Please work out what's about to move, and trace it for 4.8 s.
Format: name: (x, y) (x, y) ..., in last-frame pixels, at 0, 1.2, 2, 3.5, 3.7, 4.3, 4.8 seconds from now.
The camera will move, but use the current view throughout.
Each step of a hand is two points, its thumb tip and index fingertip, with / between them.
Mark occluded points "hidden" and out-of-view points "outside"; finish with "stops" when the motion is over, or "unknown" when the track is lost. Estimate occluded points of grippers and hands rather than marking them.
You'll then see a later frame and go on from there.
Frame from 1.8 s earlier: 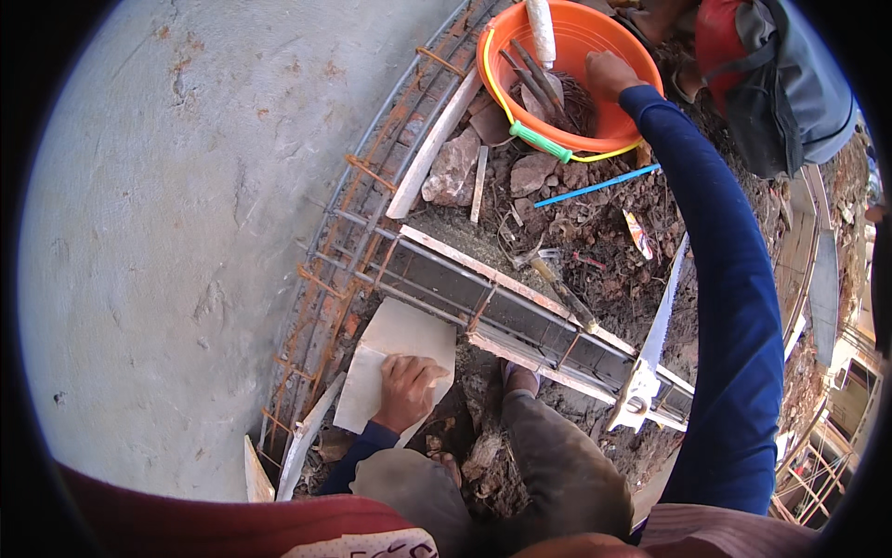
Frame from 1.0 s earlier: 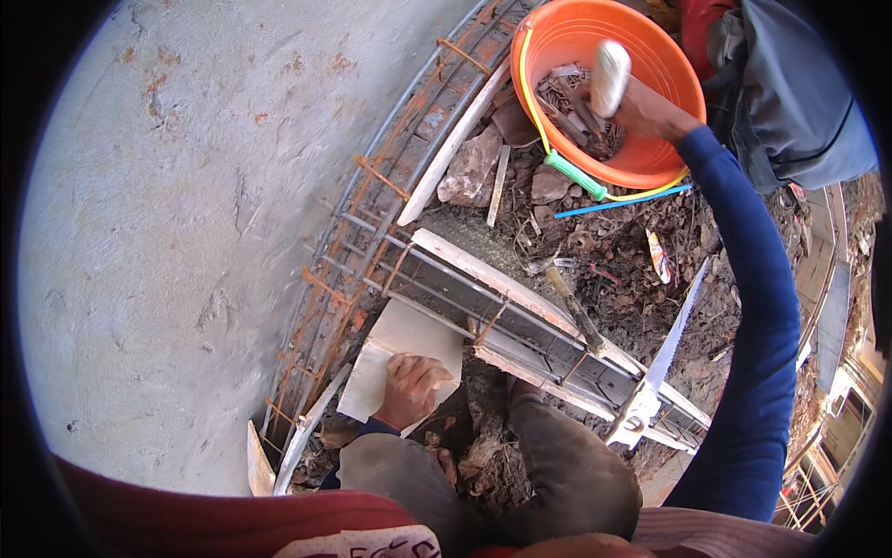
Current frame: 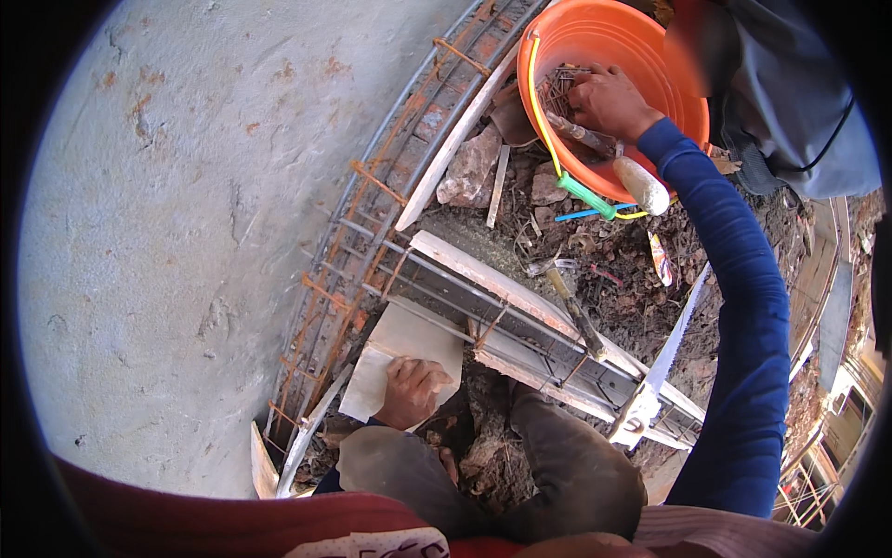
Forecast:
L-shaped whitish formwork board: (404, 360) (404, 357) (403, 359) (381, 387) (385, 388) stops
small metal nail: hidden hidden hidden hidden (458, 358) (474, 375) (451, 380)
left hand: (440, 382)/(445, 380) (437, 382)/(445, 380) (441, 383)/(447, 379) (459, 380)/(451, 363) (458, 373)/(452, 362) (443, 365)/(444, 359) (444, 375)/(442, 366)
right hand: (577, 111)/(572, 98) (550, 94)/(556, 85) (544, 79)/(548, 77) (467, 362)/(471, 357) (464, 361)/(471, 356) (483, 383)/(489, 376) (459, 390)/(461, 386)

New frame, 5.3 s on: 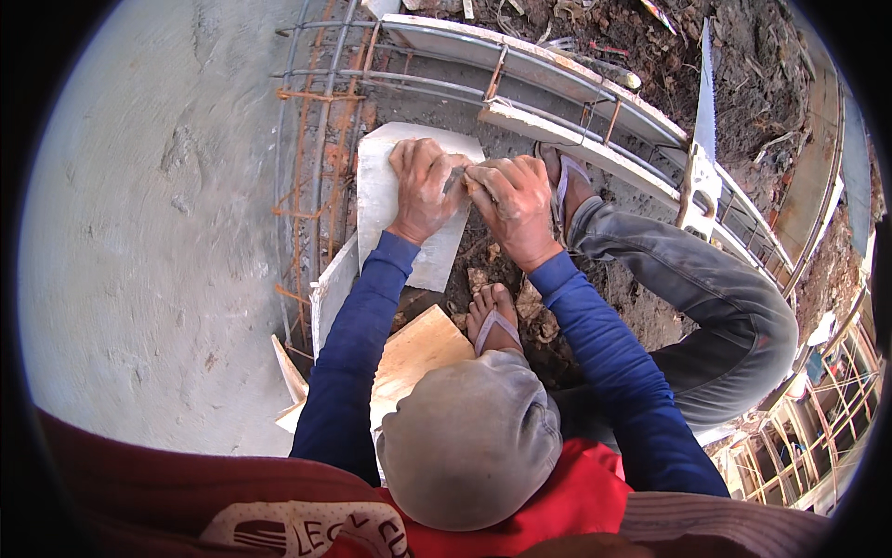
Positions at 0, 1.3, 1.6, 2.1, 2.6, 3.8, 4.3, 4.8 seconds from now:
claw hammer with yellowish handle: (608, 70) (589, 150) (552, 183) (532, 198) (539, 184) (575, 204) (542, 187) (558, 190)
left hand: (472, 178)/(465, 160) (472, 156)/(474, 149) (474, 153)/(477, 143) (477, 154)/(478, 141) (478, 154)/(482, 143) (477, 152)/(483, 142) (479, 155)/(479, 143) (470, 154)/(475, 137)
right hand: (472, 186)/(475, 173) (606, 202)/(591, 207) (570, 231)/(578, 218) (563, 230)/(571, 227) (560, 226)/(572, 224) (561, 232)/(573, 223) (558, 224)/(571, 222) (562, 224)/(574, 223)

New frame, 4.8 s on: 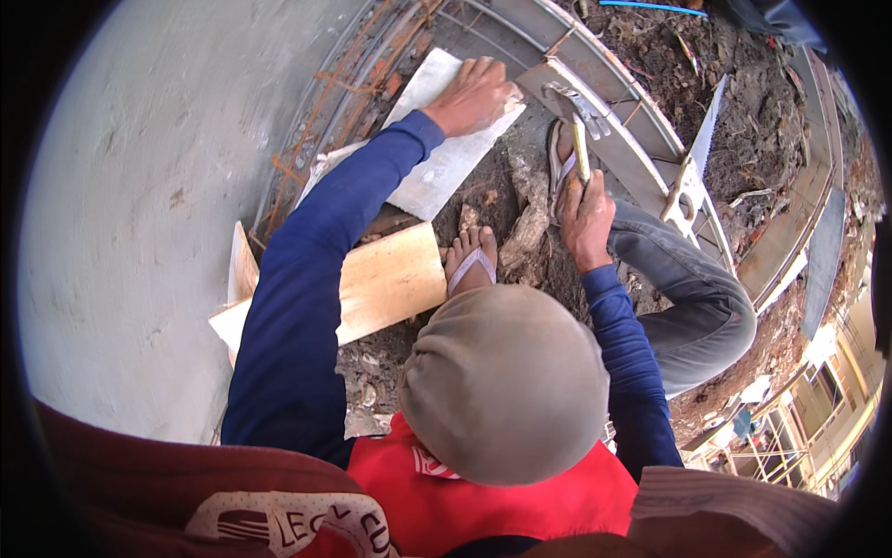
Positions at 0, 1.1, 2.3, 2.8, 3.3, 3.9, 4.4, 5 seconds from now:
L-shaped whitish formwork board: (443, 137) (450, 136) (440, 165) (441, 150) (445, 165) stops
claw hammer with yellowish handle: (580, 144) (543, 96) (534, 114) (514, 74) (508, 88) (493, 71) (516, 86) (499, 80)
left hand: (504, 102)/(513, 90) (463, 72)/(439, 62) (413, 94)/(392, 100) (392, 91)/(385, 104) (388, 110)/(388, 117) (409, 109)/(395, 116) (414, 104)/(398, 114) (411, 113)/(395, 117)
right hand: (572, 176)/(581, 181) (512, 128)/(527, 131) (527, 150)/(537, 161) (497, 114)/(503, 119) (492, 135)/(496, 123) (493, 108)/(487, 101) (517, 127)/(519, 115) (500, 119)/(502, 113)

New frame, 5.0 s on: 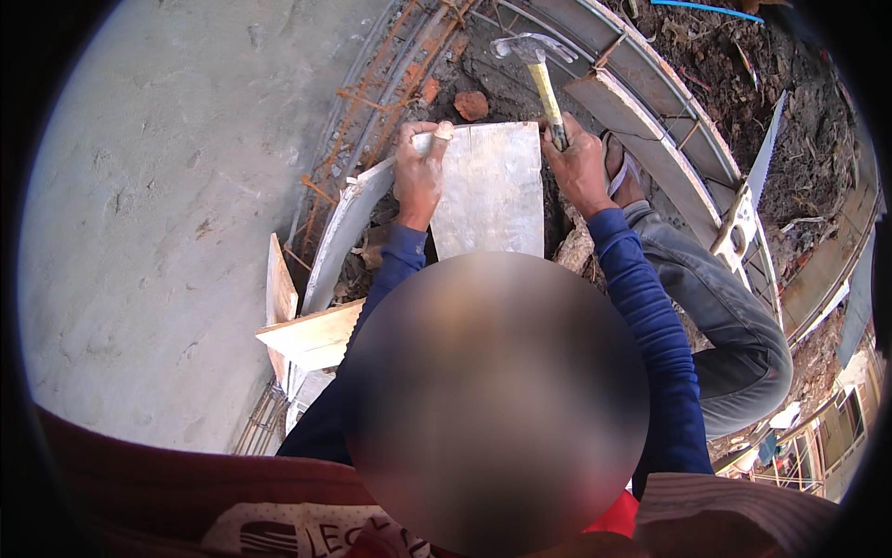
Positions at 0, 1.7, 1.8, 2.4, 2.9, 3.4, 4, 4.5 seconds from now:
claw hammer with yellowish handle: (545, 91) (536, 87) (535, 87) (576, 156) (580, 147) (582, 140) (585, 154) (565, 148)
left hand: (449, 129)/(432, 130) (449, 126)/(432, 126) (451, 126)/(432, 126) (461, 121)/(437, 122) (461, 121)/(436, 118) (457, 121)/(429, 118) (469, 121)/(440, 118) (462, 115)/(435, 115)
right hand: (546, 136)/(549, 128) (543, 132)/(546, 122) (544, 133)/(547, 122) (590, 198)/(605, 197) (590, 198)/(605, 197) (584, 188)/(599, 191) (581, 194)/(596, 196) (574, 188)/(590, 191)

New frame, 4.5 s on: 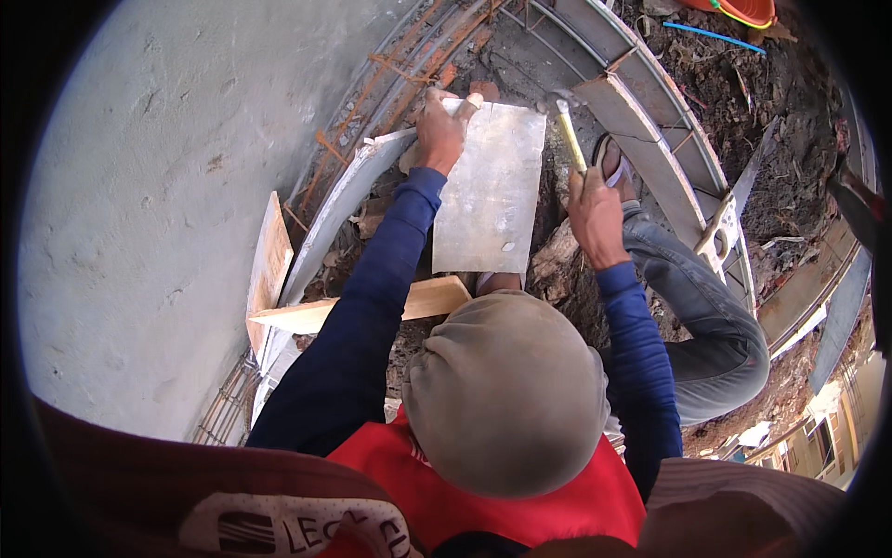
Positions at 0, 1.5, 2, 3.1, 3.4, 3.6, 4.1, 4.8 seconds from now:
L-shaped whitish formwork board: (488, 186) (487, 188) (492, 185) (489, 148) (490, 118) (487, 105) (511, 67) (487, 48)
claw hammer with yellowish handle: (570, 139) (571, 134) (565, 146) (565, 178) stops
left hand: (477, 100)/(450, 97) (474, 104)/(446, 104) (485, 102)/(454, 102) (470, 93)/(429, 89) (495, 175)/(463, 130) (478, 172)/(469, 135) (453, 139)/(448, 117) (432, 109)/(421, 100)
right hand: (574, 177)/(588, 182) (573, 170)/(583, 175) (565, 179)/(574, 187) (508, 119)/(527, 131) (511, 86)/(530, 96) (522, 81)/(558, 77) (616, 78)/(623, 71) (569, 58)/(573, 48)

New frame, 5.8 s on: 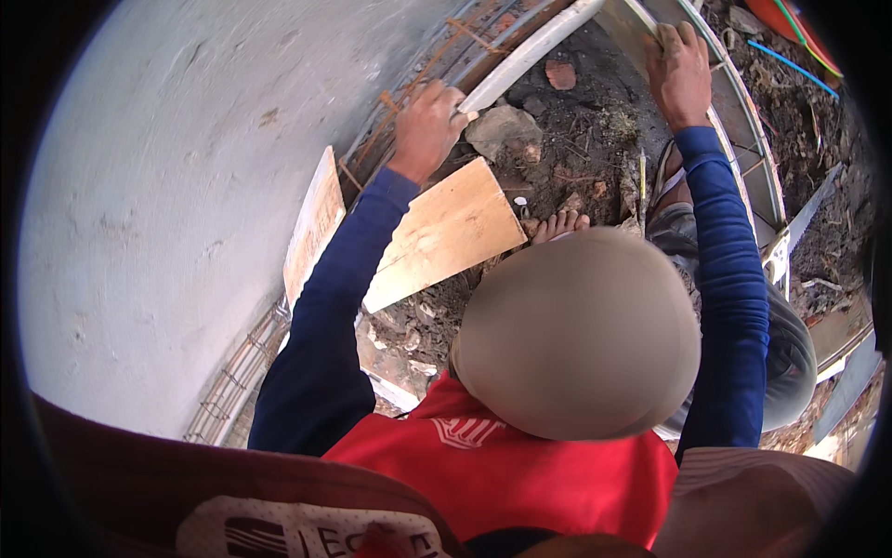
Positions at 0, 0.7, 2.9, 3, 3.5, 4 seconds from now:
light tan wooden plank: (429, 237) (429, 237) (419, 235) (423, 234) (411, 266) (383, 292)
left hand: (467, 119)/(459, 101) (476, 108)/(464, 96) (447, 212)/(441, 204) (447, 209)/(441, 201) (481, 267)/(476, 256) (674, 366)/(701, 311)

